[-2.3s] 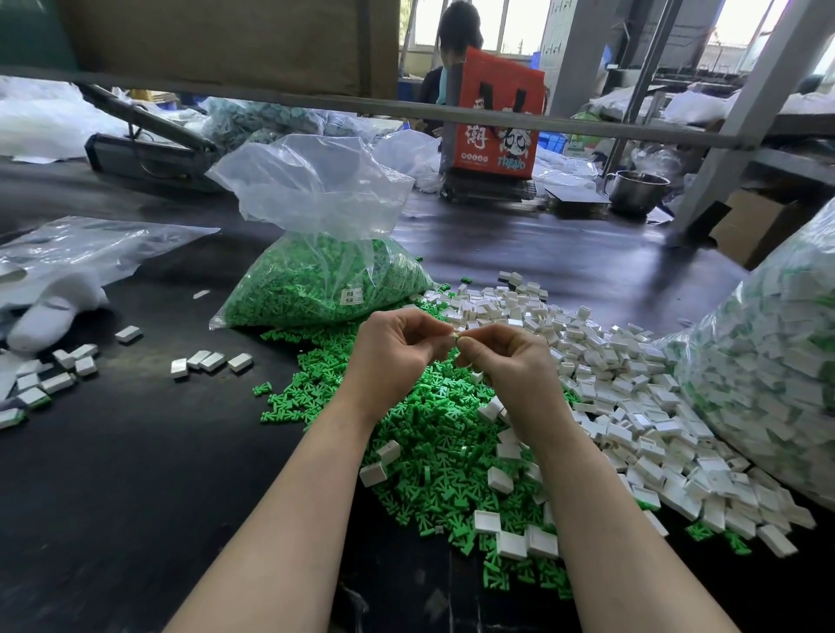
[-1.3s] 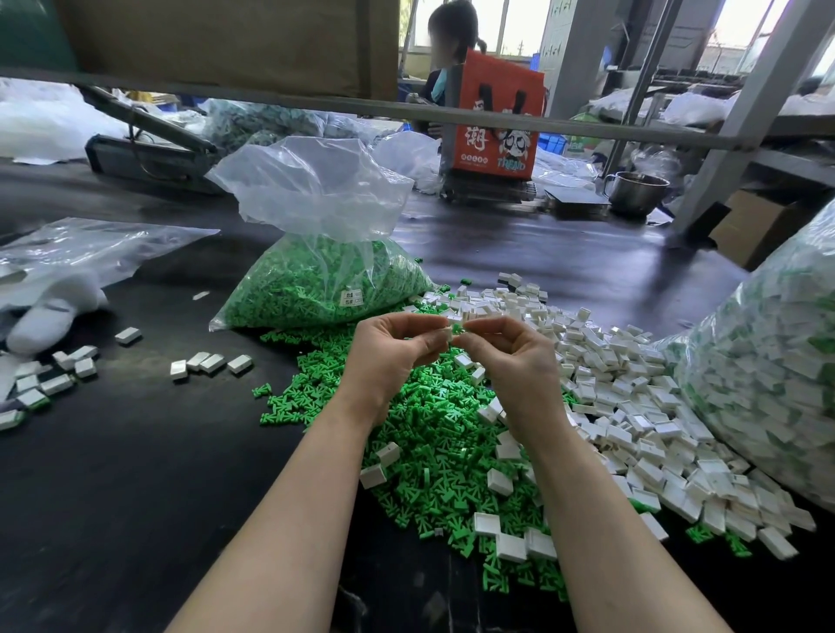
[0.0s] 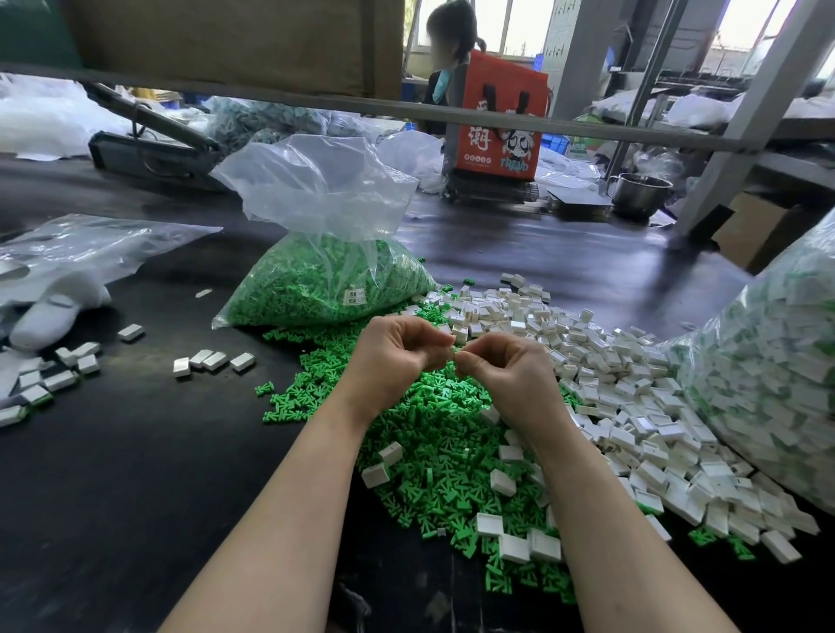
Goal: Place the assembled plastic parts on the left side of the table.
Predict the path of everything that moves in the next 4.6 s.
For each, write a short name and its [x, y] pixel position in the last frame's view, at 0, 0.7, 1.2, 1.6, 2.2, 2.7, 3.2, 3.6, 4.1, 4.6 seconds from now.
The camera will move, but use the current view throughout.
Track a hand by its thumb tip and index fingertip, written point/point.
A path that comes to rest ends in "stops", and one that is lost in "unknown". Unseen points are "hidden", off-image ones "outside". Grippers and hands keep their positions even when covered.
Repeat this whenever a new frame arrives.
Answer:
white plastic housing 1: [453, 346] [451, 347] [454, 339] [458, 328] [473, 327] [473, 328] [474, 329] [474, 331] [477, 329] [470, 330]
green plastic clip 1: [455, 348] [454, 348] [458, 338] [462, 329] [478, 326] [478, 326] [478, 329] [479, 333] [482, 329] hidden
left hand: [446, 355]/[454, 342] [443, 356]/[452, 343] [454, 346]/[459, 329] [456, 334]/[459, 323] [475, 332]/[484, 329] [471, 338]/[479, 330] [470, 338]/[479, 333] [471, 340]/[481, 330] [472, 335]/[481, 327] [463, 334]/[472, 334]
right hand: [451, 358]/[455, 362] [450, 359]/[451, 361] [454, 347]/[454, 351] [480, 316]/[459, 345] [488, 310]/[451, 347] [485, 310]/[448, 342] [485, 313]/[443, 339] [487, 308]/[446, 345] [494, 308]/[451, 340] [475, 317]/[441, 339]

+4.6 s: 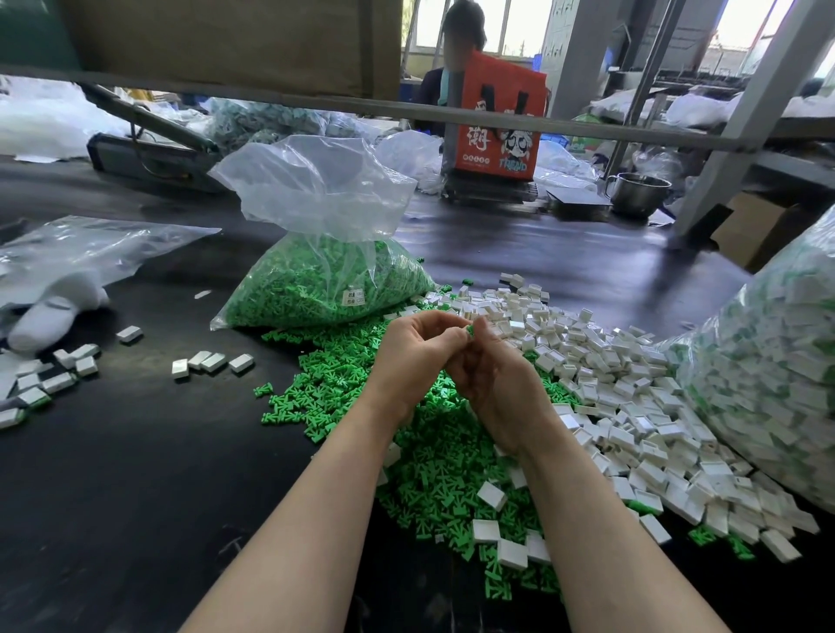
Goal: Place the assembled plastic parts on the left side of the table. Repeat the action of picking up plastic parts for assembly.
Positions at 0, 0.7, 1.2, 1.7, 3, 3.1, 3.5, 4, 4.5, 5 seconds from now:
white plastic housing 1: [468, 330] hidden hidden [464, 330] hidden hidden [217, 363] stops
white plastic housing 2: hidden hidden hidden hidden hidden hidden hidden [459, 344] [450, 323] [457, 327]
left hand: [462, 334]/[470, 334] [463, 337]/[467, 343] [469, 339]/[470, 343] [458, 337]/[466, 340] [248, 347]/[245, 333] [279, 329]/[275, 320] [418, 344]/[420, 344] [460, 350]/[458, 347] [455, 334]/[455, 321] [448, 331]/[452, 322]
right hand: [473, 318]/[440, 340] [463, 323]/[431, 339] [462, 327]/[431, 334] [477, 315]/[441, 346] [519, 355]/[520, 357] [517, 356]/[522, 358] [480, 368]/[475, 349] [463, 351]/[468, 330] [459, 376]/[456, 374] [476, 334]/[470, 315]

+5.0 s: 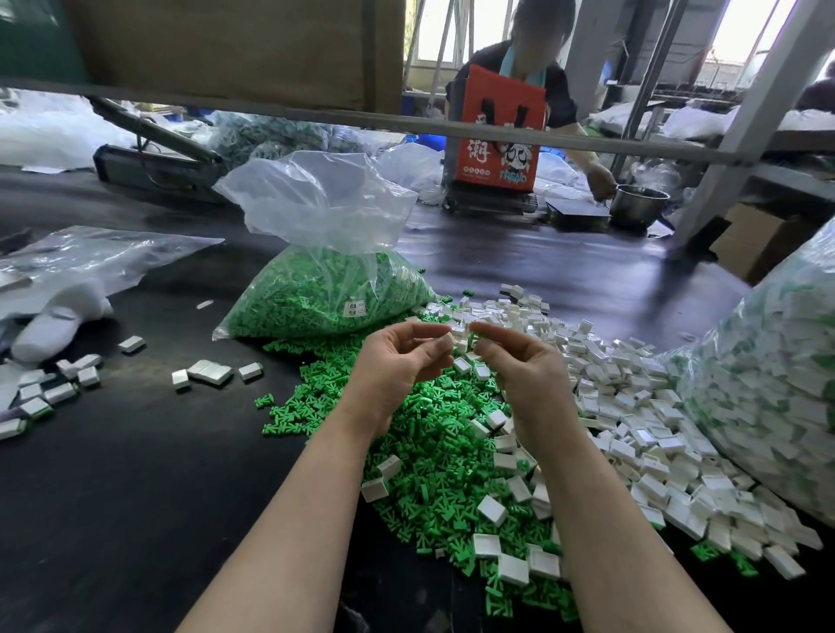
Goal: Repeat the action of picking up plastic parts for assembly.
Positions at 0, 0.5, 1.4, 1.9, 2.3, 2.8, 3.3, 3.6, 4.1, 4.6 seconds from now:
green plastic clip 2: [472, 341] [471, 340] [470, 342] [466, 337] [467, 343] [469, 337] [463, 335] [463, 341] [457, 359] hidden
left hand: [449, 343]/[452, 334] [459, 344]/[456, 338] [463, 349]/[460, 344] [458, 345]/[459, 340] [456, 352]/[457, 344] [445, 351]/[442, 329] [457, 344]/[459, 333] [457, 349]/[458, 338] [452, 366]/[456, 350] [456, 363]/[457, 345]
right hand: [476, 346]/[471, 327] [472, 340]/[476, 335] [474, 339]/[481, 332] [469, 341]/[475, 335] [466, 351]/[468, 345] [474, 342]/[475, 331] [472, 337]/[468, 339] [465, 346]/[465, 346] [460, 359]/[457, 359] [453, 362]/[456, 357]

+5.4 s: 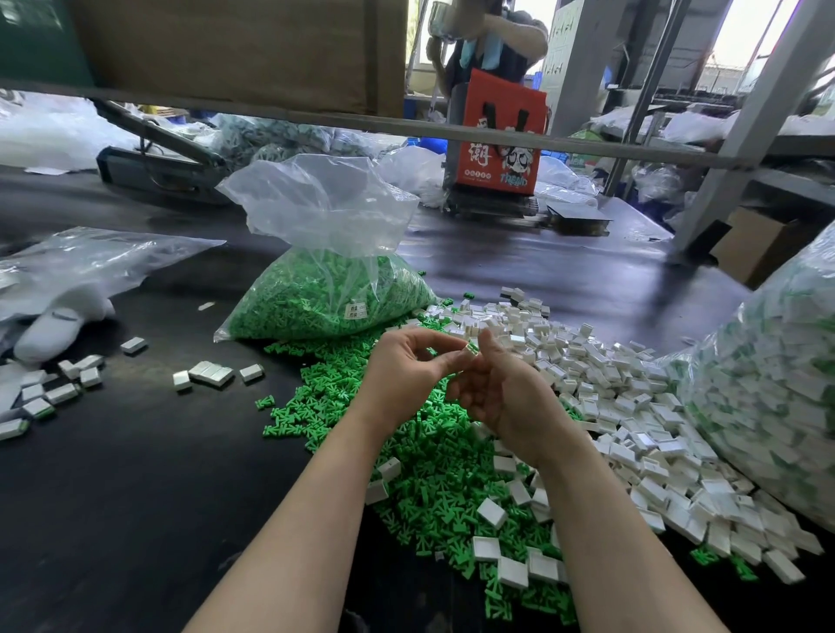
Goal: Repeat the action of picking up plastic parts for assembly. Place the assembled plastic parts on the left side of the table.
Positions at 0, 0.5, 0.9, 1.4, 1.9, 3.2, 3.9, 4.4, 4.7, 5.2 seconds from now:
white plastic housing 2: [471, 347] hidden hidden hidden hidden hidden [225, 374] stops
white plastic housing 3: hidden hidden hidden hidden hidden hidden hidden [461, 349] [447, 343] [443, 356]
left hand: [473, 354]/[471, 346] [461, 356]/[466, 352] [470, 359]/[473, 356] [467, 361]/[472, 357] [460, 357]/[464, 354] [314, 335]/[307, 328] [458, 383]/[461, 371] [475, 359]/[470, 345] [462, 359]/[447, 351] [453, 366]/[447, 366]
right hand: [478, 330]/[443, 370] [465, 342]/[438, 362] [465, 348]/[442, 360] [461, 348]/[438, 364] [463, 341]/[435, 366] [516, 378]/[527, 390] [498, 370]/[508, 366] [469, 342]/[471, 338] [440, 398]/[445, 389] [452, 356]/[456, 359]

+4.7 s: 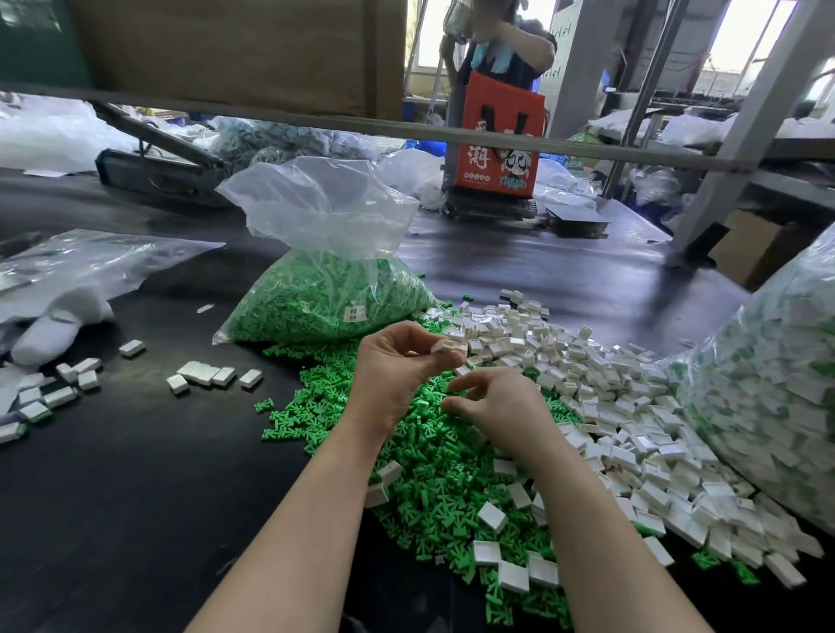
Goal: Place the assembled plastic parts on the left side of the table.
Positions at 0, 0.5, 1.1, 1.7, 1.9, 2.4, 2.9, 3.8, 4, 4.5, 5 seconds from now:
white plastic housing 3: [446, 346] [443, 359] [445, 342] [455, 349] [455, 351] [458, 353] [457, 362] [460, 353] [462, 349] [462, 339] [467, 344]
green plastic clip 3: hidden [453, 354] [469, 342] [463, 347] [460, 349] hidden hidden hidden hidden hidden [472, 343]
left hand: [461, 362]/[446, 354] [453, 368]/[446, 369] [448, 345]/[448, 343] [456, 351]/[459, 345] [453, 353]/[458, 346] [453, 356]/[460, 350] [452, 364]/[458, 356] [451, 360]/[462, 351] [452, 357]/[461, 346] [460, 343]/[463, 335] [468, 345]/[470, 339]
right hand: [439, 401]/[445, 392] [451, 359]/[455, 361] [476, 350]/[473, 340] [469, 352]/[469, 348] [465, 354]/[465, 347] [458, 358]/[458, 360] [456, 367]/[459, 366] [454, 364]/[457, 363] [458, 361]/[457, 358] [495, 325]/[460, 356] [474, 335]/[441, 352]

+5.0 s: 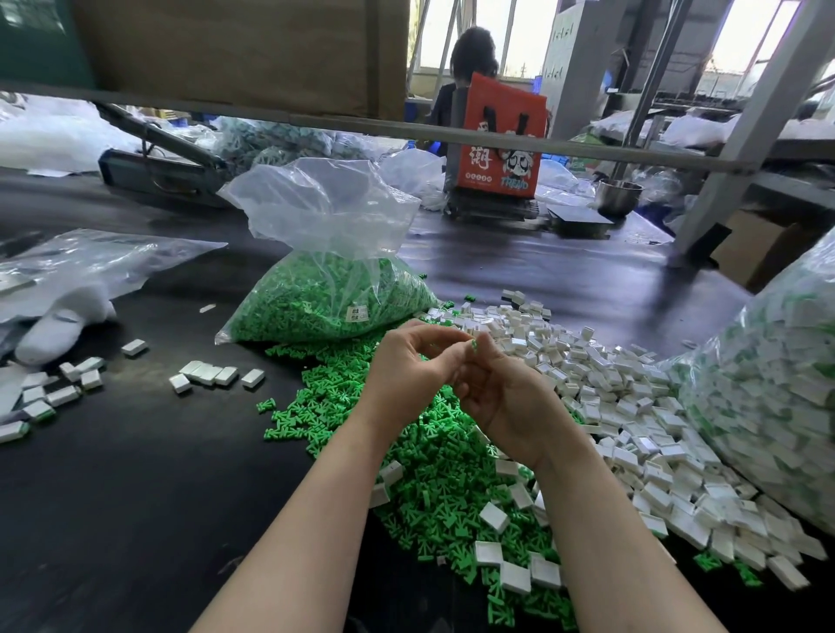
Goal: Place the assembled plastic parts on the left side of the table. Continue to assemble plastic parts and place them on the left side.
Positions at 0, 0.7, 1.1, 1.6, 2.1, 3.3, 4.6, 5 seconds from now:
white plastic housing 3: [470, 345] hidden hidden [457, 341] hidden [227, 379] stops
green plastic clip 3: [474, 343] hidden hidden [457, 337] hidden hidden hidden hidden
left hand: [470, 345]/[472, 340] [467, 358]/[475, 356] [471, 363]/[473, 362] [449, 350]/[459, 348] [282, 341]/[288, 334] [455, 367]/[458, 358] [443, 347]/[438, 345] [455, 352]/[452, 348]
right hand: [476, 335]/[443, 352] [461, 349]/[443, 361] [459, 355]/[441, 370] [471, 339]/[436, 362] [507, 342]/[488, 357] [450, 368]/[460, 343] [466, 352]/[467, 344] [469, 348]/[470, 338]

